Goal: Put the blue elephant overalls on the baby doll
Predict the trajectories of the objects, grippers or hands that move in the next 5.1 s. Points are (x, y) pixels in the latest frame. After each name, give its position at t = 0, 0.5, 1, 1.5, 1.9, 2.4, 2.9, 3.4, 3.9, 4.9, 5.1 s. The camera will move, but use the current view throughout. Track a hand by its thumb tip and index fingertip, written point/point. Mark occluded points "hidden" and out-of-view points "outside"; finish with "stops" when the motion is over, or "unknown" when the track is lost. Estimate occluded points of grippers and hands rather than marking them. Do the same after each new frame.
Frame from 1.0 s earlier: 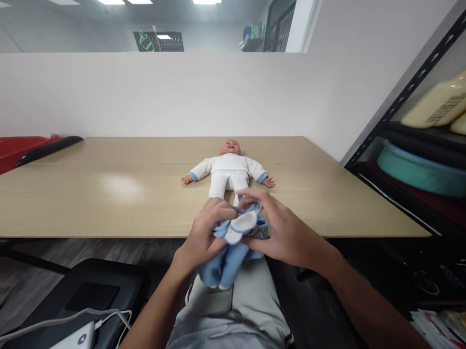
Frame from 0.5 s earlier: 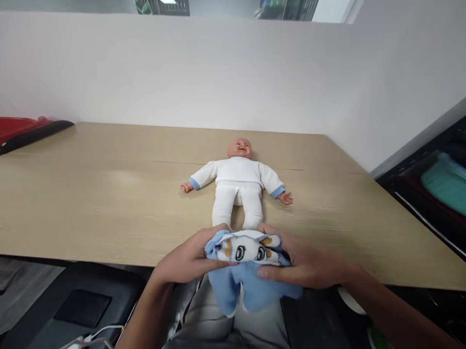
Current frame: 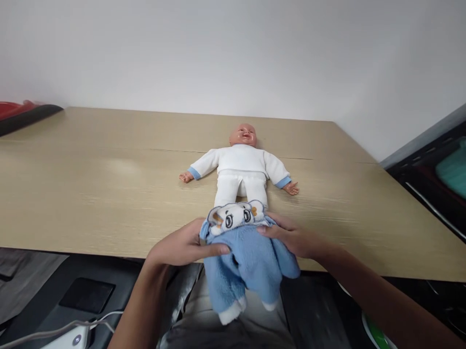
blue elephant overalls: (246, 254) (245, 264) (245, 253) (233, 247) (228, 245) (227, 243) (238, 234) (246, 213) (245, 222) (254, 220) (248, 207)
left hand: (235, 258)/(242, 236) (232, 291)/(245, 242) (229, 247)/(234, 243) (219, 248)/(218, 239) (216, 252)/(213, 233) (213, 247)/(216, 233) (219, 232)/(220, 220) (224, 208)/(224, 198) (216, 191)/(214, 195) (248, 211)/(251, 200) (245, 202)/(244, 192)

